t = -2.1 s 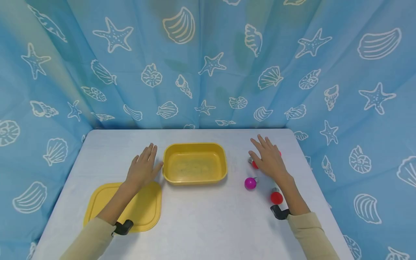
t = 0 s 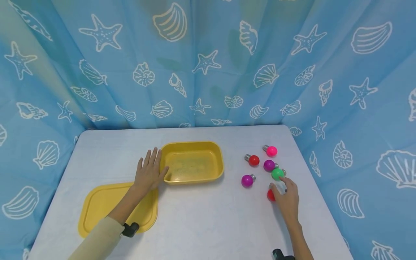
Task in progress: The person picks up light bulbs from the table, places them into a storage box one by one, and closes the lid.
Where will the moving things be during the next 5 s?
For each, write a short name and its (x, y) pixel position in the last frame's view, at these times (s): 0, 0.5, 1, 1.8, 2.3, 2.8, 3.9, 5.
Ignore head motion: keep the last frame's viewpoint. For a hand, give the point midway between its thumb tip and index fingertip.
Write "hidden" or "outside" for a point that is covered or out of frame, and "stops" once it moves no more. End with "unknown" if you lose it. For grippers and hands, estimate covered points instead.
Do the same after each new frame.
red light bulb: (271, 195) (274, 193) (273, 194) (268, 185) (255, 178) (242, 179) (207, 159) (186, 153)
right hand: (276, 179) (274, 183) (272, 187) (266, 179) (253, 173) (241, 175) (209, 157) (188, 152)

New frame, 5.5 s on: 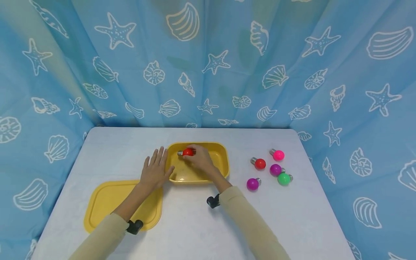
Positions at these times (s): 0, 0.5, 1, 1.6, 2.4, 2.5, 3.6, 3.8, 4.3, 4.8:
purple light bulb: (253, 184) (253, 184) (253, 184) (253, 184) (253, 184) (253, 184) (253, 183) (252, 184) (248, 183) (246, 175)
right hand: (189, 151) (188, 152) (188, 152) (192, 149) (231, 149) (236, 152) (256, 181) (254, 181) (249, 180) (247, 174)

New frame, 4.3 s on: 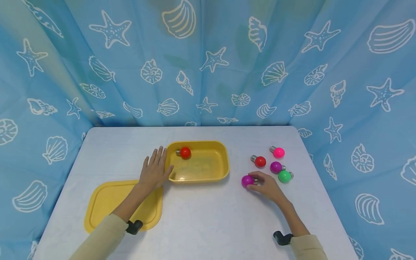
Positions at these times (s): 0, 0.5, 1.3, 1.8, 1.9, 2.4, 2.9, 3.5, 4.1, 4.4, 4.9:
purple light bulb: (248, 181) (245, 174) (222, 155) (205, 153) (202, 153) (198, 152) (196, 153) stops
right hand: (249, 178) (247, 172) (224, 155) (207, 152) (205, 152) (200, 151) stops

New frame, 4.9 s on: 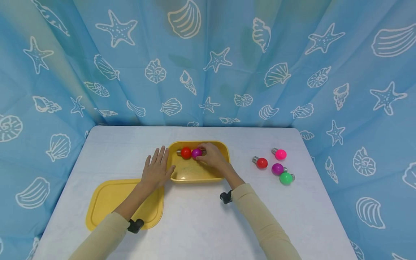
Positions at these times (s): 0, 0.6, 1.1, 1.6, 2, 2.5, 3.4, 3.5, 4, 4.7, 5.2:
red light bulb: (261, 163) (261, 163) (261, 163) (261, 163) (261, 163) (261, 163) (261, 162) (261, 162) (258, 163) (255, 161) (246, 154)
right hand: (201, 152) (204, 150) (214, 145) (232, 147) (248, 154) (263, 157) (263, 159) (262, 159) (258, 161) (255, 160) (246, 154)

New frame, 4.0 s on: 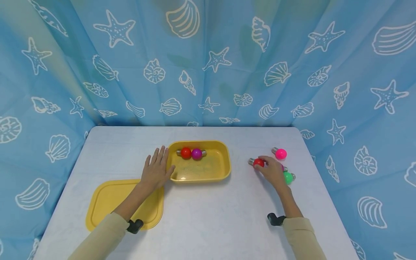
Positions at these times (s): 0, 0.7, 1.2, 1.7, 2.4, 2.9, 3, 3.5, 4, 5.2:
red light bulb: (258, 163) (255, 161) (245, 154) (232, 150) (219, 151) (213, 153) (213, 154) (211, 156) stops
right hand: (258, 161) (255, 160) (246, 154) (233, 149) (220, 150) (215, 152) (215, 153) (212, 155) stops

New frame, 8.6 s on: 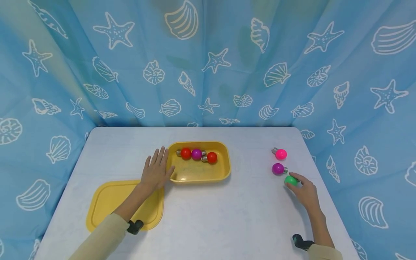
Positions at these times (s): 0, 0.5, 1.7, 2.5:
green light bulb: (291, 181) (291, 181) (236, 153) (202, 145)
right hand: (288, 176) (288, 177) (236, 151) (203, 143)

